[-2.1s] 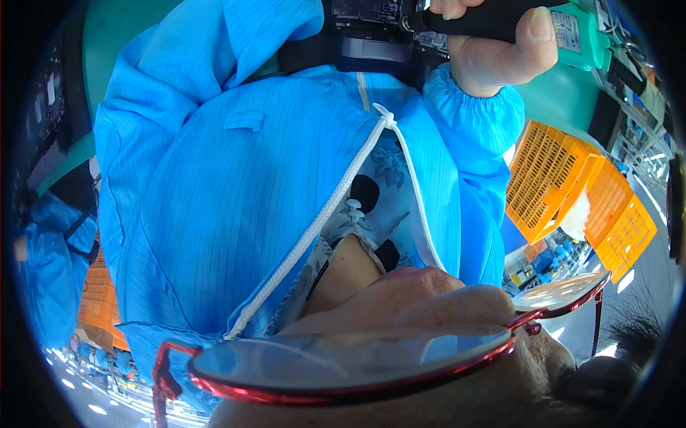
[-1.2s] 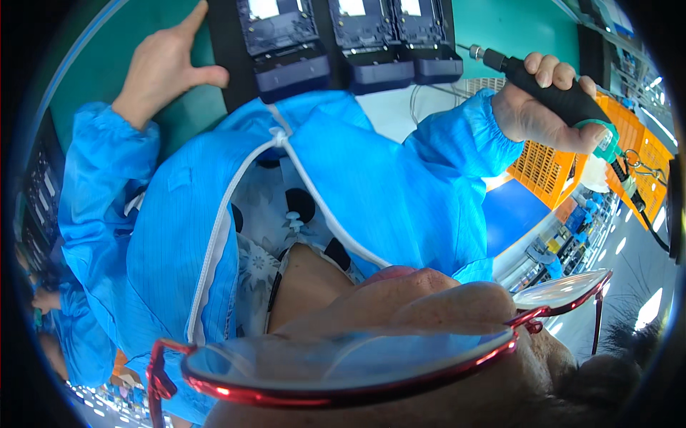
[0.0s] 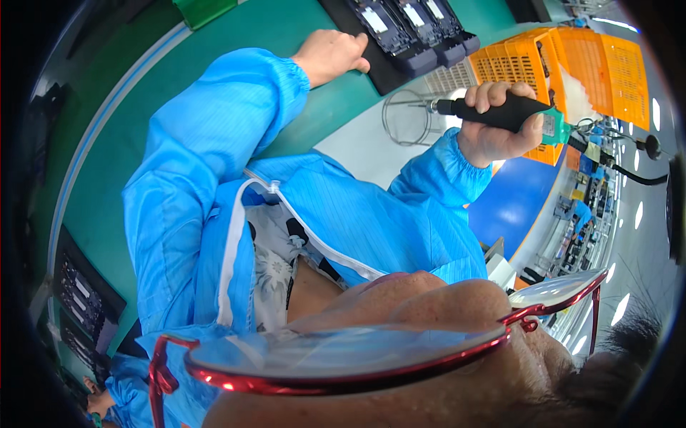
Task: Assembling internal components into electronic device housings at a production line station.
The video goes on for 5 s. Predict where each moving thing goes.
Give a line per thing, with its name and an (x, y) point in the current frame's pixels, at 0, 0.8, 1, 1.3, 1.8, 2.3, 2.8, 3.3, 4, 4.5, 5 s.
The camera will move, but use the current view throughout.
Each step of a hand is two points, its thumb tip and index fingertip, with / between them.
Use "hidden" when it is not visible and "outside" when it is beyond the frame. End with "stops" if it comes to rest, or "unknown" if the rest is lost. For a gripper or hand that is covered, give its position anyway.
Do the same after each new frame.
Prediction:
black and green electric screwdriver: (509, 113) (196, 80) (118, 168) (93, 249) (85, 225) (267, 36) (406, 2) outside (339, 0) (349, 4) (337, 10)
black mat with three device housings: (399, 24) hidden hidden hidden (383, 64) stops
black mat with three device housings: (86, 294) (86, 294) (86, 294) (105, 278) (112, 251) (183, 137) (233, 102) (253, 118) stops
left hand: (362, 66)/(352, 45) (154, 147)/(149, 148) (66, 280)/(70, 285) (90, 325)/(93, 335) (98, 302)/(96, 313) (123, 183)/(113, 200) (125, 124)/(135, 136) (183, 30)/(262, 39) (221, 43)/(263, 50) (239, 58)/(254, 67) (242, 55)/(255, 74)
right hand: (541, 125)/(518, 86) (184, 43)/(172, 40) (98, 183)/(94, 160) (81, 265)/(73, 239) (67, 234)/(70, 224) (237, 20)/(246, 15) outside outside outside outside outside

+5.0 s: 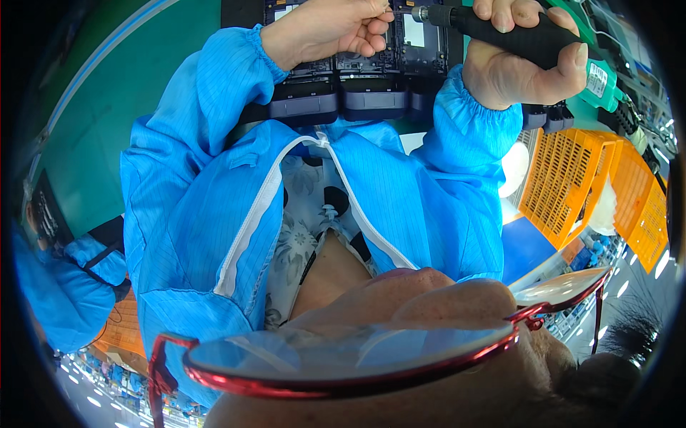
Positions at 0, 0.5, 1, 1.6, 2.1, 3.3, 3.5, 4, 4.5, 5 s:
black and green electric screwdriver: (527, 41) (530, 47) (543, 114) (530, 103) (534, 101) hidden hidden outside (510, 10) (518, 25)
left hand: (384, 1)/(385, 25) (390, 5)/(393, 25) (366, 41)/(407, 43) (367, 43)/(405, 45) (375, 41)/(410, 42) (377, 52)/(406, 51) (376, 49)/(405, 50) outside outside outside/(382, 4)
right hand: (597, 64)/(565, 8) (601, 81)/(569, 18) (582, 125)/(567, 93) (565, 107)/(547, 75) (550, 102)/(532, 69) unknown

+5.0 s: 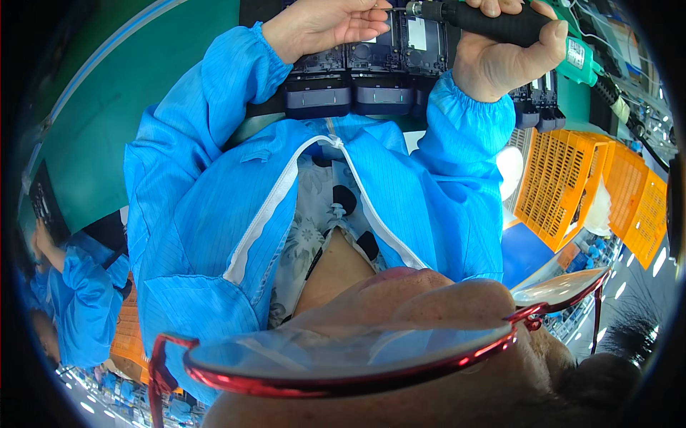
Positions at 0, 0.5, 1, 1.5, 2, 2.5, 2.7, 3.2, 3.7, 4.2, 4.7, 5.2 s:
black and green electric screwdriver: (509, 26) (502, 22) (501, 23) (505, 23) (508, 22) (525, 38) (517, 33) (513, 29) (512, 32) (498, 78) (501, 81) (481, 76)
left hand: outside/(382, 10) outside/(384, 14) outside/(384, 14) (377, 6)/(388, 12) (378, 8)/(386, 12) (382, 12)/(389, 19) (384, 11)/(391, 18) (384, 11)/(390, 17) (388, 12)/(393, 22) outside/(376, 4) (392, 10)/(386, 18) (388, 12)/(383, 19)
right hand: (563, 32)/(541, 5) (554, 26)/outside (554, 30)/(530, 0) (556, 26)/outside (561, 20)/outside (592, 51)/(561, 9) (580, 46)/(547, 4) (579, 46)/outside (577, 44)/outside (549, 82)/(516, 38) (533, 81)/(509, 46) (521, 68)/(495, 38)

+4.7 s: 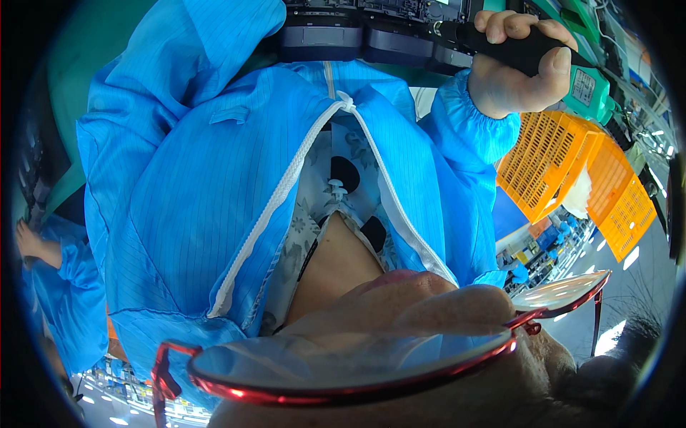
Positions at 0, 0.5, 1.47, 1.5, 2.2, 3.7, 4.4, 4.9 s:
black and green electric screwdriver: (525, 53) (510, 44) (530, 24) (539, 28) (552, 12) (563, 17) (561, 19) (518, 39)
right hand: (563, 65)/(544, 20) (564, 53)/(536, 9) (582, 30)/outside (592, 44)/outside unknown

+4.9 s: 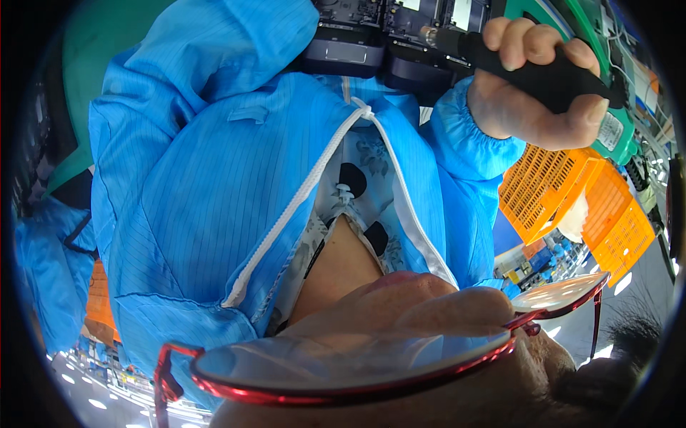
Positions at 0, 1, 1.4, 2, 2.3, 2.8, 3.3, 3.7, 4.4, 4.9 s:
black and green electric screwdriver: (541, 79) (456, 26) (565, 122) (556, 102) (552, 90) (606, 58) hidden hidden hidden hidden
left hand: outside outside outside outside (301, 21)/outside (288, 21)/outside (291, 18)/outside unknown
right hand: (603, 130)/(583, 60) (506, 66)/outside (611, 180)/(612, 116) (586, 114)/(580, 96) (578, 97)/(571, 78) (644, 102)/(613, 37) unknown

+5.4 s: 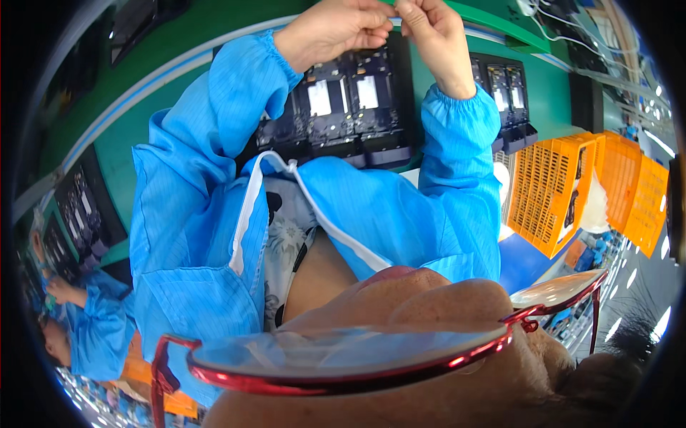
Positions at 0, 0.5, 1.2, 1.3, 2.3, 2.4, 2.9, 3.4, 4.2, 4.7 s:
left hand: (380, 16)/(386, 19) (327, 49)/(338, 55) (342, 65)/(335, 74) (341, 72)/(335, 80) (297, 86)/(304, 94) (295, 87)/(301, 94) (298, 89)/(307, 100) (310, 89)/(316, 95) (242, 82)/(258, 80) (239, 90)/(255, 91)
right hand: (400, 2)/(395, 7) (343, 50)/(342, 47) (353, 76)/(356, 71) (358, 83)/(358, 79) (374, 113)/(372, 107) (376, 115)/(370, 107) (359, 108)/(351, 98) (318, 95)/(315, 90) (325, 112)/(324, 108) (333, 123)/(323, 117)

